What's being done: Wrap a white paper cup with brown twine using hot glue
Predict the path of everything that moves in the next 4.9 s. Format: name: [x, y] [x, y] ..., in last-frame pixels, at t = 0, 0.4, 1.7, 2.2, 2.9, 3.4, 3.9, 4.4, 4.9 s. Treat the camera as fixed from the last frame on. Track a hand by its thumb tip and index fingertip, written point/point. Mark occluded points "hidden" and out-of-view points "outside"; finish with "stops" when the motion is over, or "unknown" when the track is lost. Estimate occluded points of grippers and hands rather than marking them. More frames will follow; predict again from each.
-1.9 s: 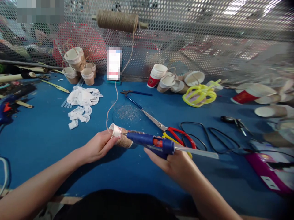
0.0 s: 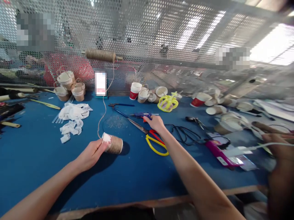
twine-wrapped white paper cup: [113, 144] [115, 146] [118, 150] [117, 149] [114, 143] [112, 140] [110, 140] [115, 150] [118, 159]
strand of brown twine: [105, 110] [105, 110] [114, 113] [113, 113] [112, 113] [109, 113] [109, 111] [113, 112] [113, 116]
left hand: [107, 142]/[103, 153] [112, 147]/[111, 155] [111, 148]/[111, 159] [111, 151]/[110, 161] [107, 145]/[113, 145] [110, 145]/[112, 138] [109, 146]/[110, 138] [114, 152]/[115, 150] [116, 151]/[113, 160]

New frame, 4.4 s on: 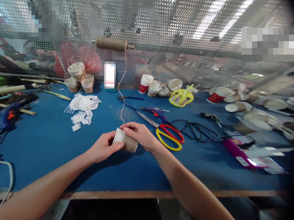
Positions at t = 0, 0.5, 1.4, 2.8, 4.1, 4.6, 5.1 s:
twine-wrapped white paper cup: [125, 141] [129, 150] [124, 144] [124, 137] stops
blue hot glue gun: [157, 112] [157, 112] [156, 112] [151, 134] [150, 138] [150, 136] [152, 134]
left hand: [124, 143]/[125, 142] [127, 142]/[123, 150] [122, 137]/[123, 143] [122, 136]/[126, 135] [121, 133]/[124, 135] [122, 135]/[126, 135] [122, 137]/[123, 141]
right hand: [123, 129]/[121, 129] [120, 134]/[120, 132] [155, 111]/[156, 111] [150, 139]/[147, 143] [147, 142]/[146, 145] [149, 142]/[146, 143] [148, 139]/[152, 144]

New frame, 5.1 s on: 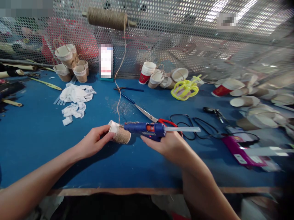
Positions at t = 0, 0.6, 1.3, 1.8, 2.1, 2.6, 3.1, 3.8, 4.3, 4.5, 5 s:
blue hot glue gun: [148, 130] [149, 129] [148, 131] [147, 137] [144, 139] [147, 134] [146, 127] [161, 103] [164, 109] stops
strand of brown twine: [120, 96] [120, 96] [120, 96] [120, 96] [120, 96] [120, 96] [120, 96] [120, 96] [121, 94] [127, 95] [130, 99]
left hand: [115, 133]/[117, 137] [114, 134]/[116, 137] [115, 132]/[117, 135] [115, 130]/[121, 131] [115, 130]/[121, 131] [115, 131]/[120, 132] [115, 133]/[117, 137] [112, 130]/[111, 135] stops
right hand: [144, 135]/[148, 140] [144, 136]/[150, 140] [146, 138]/[146, 141] [146, 141]/[142, 143] [144, 144]/[140, 143] [146, 140]/[143, 141] [142, 133]/[149, 137] [158, 102]/[157, 104] [123, 112]/[123, 120] [120, 116]/[120, 119] [125, 118]/[127, 122]

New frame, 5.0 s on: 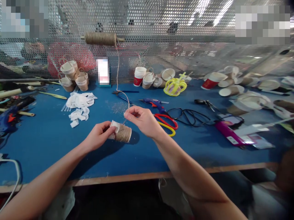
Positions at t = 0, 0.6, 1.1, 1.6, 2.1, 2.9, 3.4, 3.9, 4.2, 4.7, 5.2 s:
twine-wrapped white paper cup: [121, 133] [125, 134] [125, 134] [124, 133] [116, 123] [118, 128] [117, 129] [122, 142] [121, 139] [118, 128] [116, 122]
scissors with red and yellow handles: [156, 119] [156, 119] [156, 119] [156, 119] [156, 119] [156, 119] [156, 119] [156, 119] [156, 119] [154, 116] [157, 112]
strand of brown twine: [125, 95] [125, 99] [123, 101] [121, 101] [120, 89] [120, 80] [113, 87] [105, 108] [109, 98] stops
left hand: [116, 127]/[115, 132] [118, 132]/[116, 138] [117, 134]/[116, 140] [116, 131]/[115, 137] [108, 120]/[105, 111] [117, 134]/[123, 121] [111, 135]/[123, 119] [113, 151]/[131, 131] [113, 147]/[130, 129] [112, 129]/[121, 125] [114, 121]/[116, 119]
right hand: [124, 114]/[126, 117] [123, 115]/[125, 119] [120, 119]/[123, 123] [120, 119]/[123, 122] [120, 119]/[117, 121] [116, 73]/[117, 74] [112, 95]/[113, 93] [115, 134]/[112, 128] [137, 105]/[137, 108] [159, 125]/[157, 112] [159, 114]/[148, 112]

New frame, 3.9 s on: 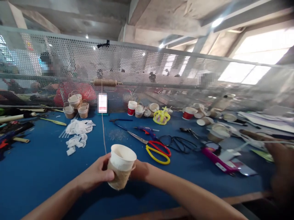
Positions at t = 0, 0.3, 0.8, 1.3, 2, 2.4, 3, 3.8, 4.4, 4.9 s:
twine-wrapped white paper cup: [121, 167] [119, 163] [116, 153] [114, 147] [113, 147] [113, 148] [112, 148] [112, 150] [111, 149] [112, 147]
scissors with red and yellow handles: [147, 143] [147, 143] [146, 144] [147, 146] [137, 149] [135, 149] [135, 151] [133, 148] stops
strand of brown twine: [104, 133] [108, 125] stops
left hand: [113, 174]/[128, 155] [113, 170]/[127, 154] [112, 153]/[118, 150] [113, 146]/[113, 145] [116, 146]/[113, 145] [116, 148]/[112, 146] [110, 143]/[111, 145] [112, 146]/[114, 147] [112, 146]/[112, 146] [109, 144]/[114, 146]
right hand: [111, 161]/[108, 155] [132, 132]/[132, 135] [153, 152]/[149, 140] [151, 139]/[141, 138] [132, 166]/[134, 149] [131, 165]/[134, 151] [132, 162]/[135, 154] [131, 168]/[135, 153] [131, 162]/[136, 156] [131, 164]/[136, 152]

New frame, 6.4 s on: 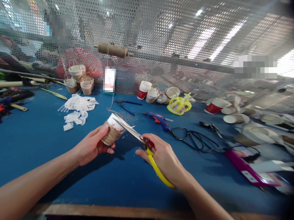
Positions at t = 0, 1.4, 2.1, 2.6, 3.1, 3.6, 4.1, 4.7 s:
right hand: [135, 149]/[141, 142] [135, 150]/[141, 144] [133, 155]/[140, 142] [134, 151]/[141, 145] stops

